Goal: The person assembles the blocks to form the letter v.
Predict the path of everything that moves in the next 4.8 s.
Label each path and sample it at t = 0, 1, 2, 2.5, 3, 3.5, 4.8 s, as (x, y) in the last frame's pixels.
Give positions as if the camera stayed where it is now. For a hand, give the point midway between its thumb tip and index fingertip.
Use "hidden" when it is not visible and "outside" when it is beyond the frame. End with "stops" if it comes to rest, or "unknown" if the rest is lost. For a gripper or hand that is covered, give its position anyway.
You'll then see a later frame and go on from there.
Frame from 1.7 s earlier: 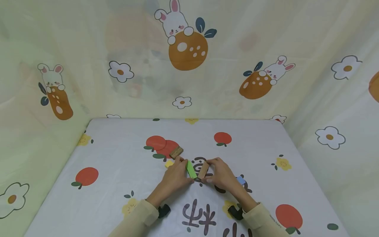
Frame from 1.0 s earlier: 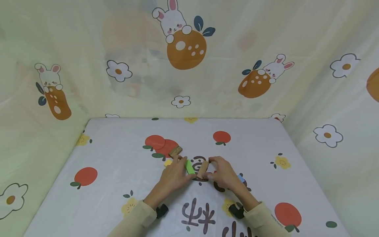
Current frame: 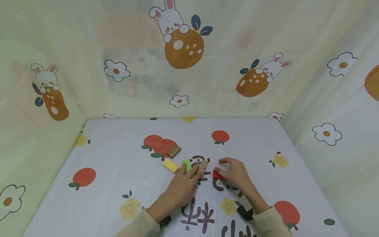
red block: (218, 174) (221, 172) (220, 171) (220, 171) (220, 160) (217, 157) (212, 154)
right hand: (223, 164) (224, 172) (225, 172) (226, 172) (226, 159) (224, 156) (219, 152)

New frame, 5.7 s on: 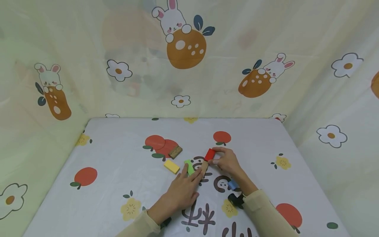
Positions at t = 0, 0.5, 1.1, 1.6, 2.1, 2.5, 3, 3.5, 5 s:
blue block: (233, 184) (233, 184) (233, 184) (233, 184) (233, 184) (233, 184) (236, 182) (236, 183) (230, 156)
right hand: (217, 154) (217, 154) (216, 154) (216, 154) (230, 157) (239, 169) (241, 177) (241, 181) (237, 154)

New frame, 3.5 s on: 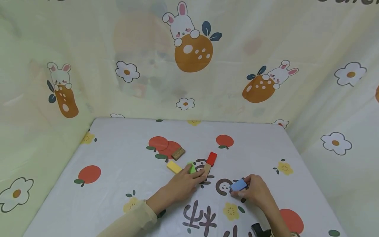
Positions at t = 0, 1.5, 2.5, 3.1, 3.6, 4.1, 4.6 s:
blue block: (239, 186) (233, 159) (229, 152) (226, 150) (222, 148) (221, 147) (218, 146)
right hand: (243, 185) (239, 158) (235, 150) (231, 149) (228, 148) (227, 147) (225, 147)

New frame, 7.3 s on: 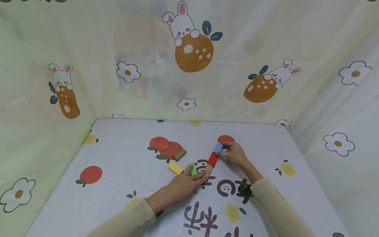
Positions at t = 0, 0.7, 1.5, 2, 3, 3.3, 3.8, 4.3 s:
right hand: (224, 147) (225, 147) (218, 158) (216, 160) stops

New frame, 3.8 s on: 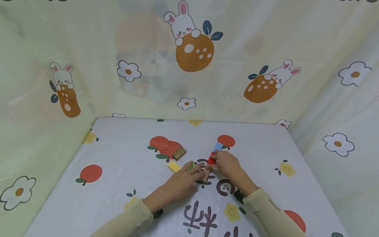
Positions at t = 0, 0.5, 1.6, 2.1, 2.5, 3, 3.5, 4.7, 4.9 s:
dark brown wooden block: (180, 153) (180, 153) (179, 153) (180, 153) (180, 154) (182, 151) (187, 146) (188, 154) (188, 154)
left hand: (207, 177) (190, 158) (185, 151) (186, 152) (186, 151) (187, 148) (191, 145) (193, 153) (193, 153)

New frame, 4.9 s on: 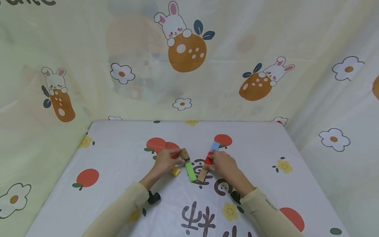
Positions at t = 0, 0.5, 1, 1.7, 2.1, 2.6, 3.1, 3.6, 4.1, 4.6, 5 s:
left hand: (190, 154) (190, 154) (191, 155) (191, 156) (191, 156) (191, 156) (191, 156) (191, 156) (186, 154) (181, 168) (180, 172)

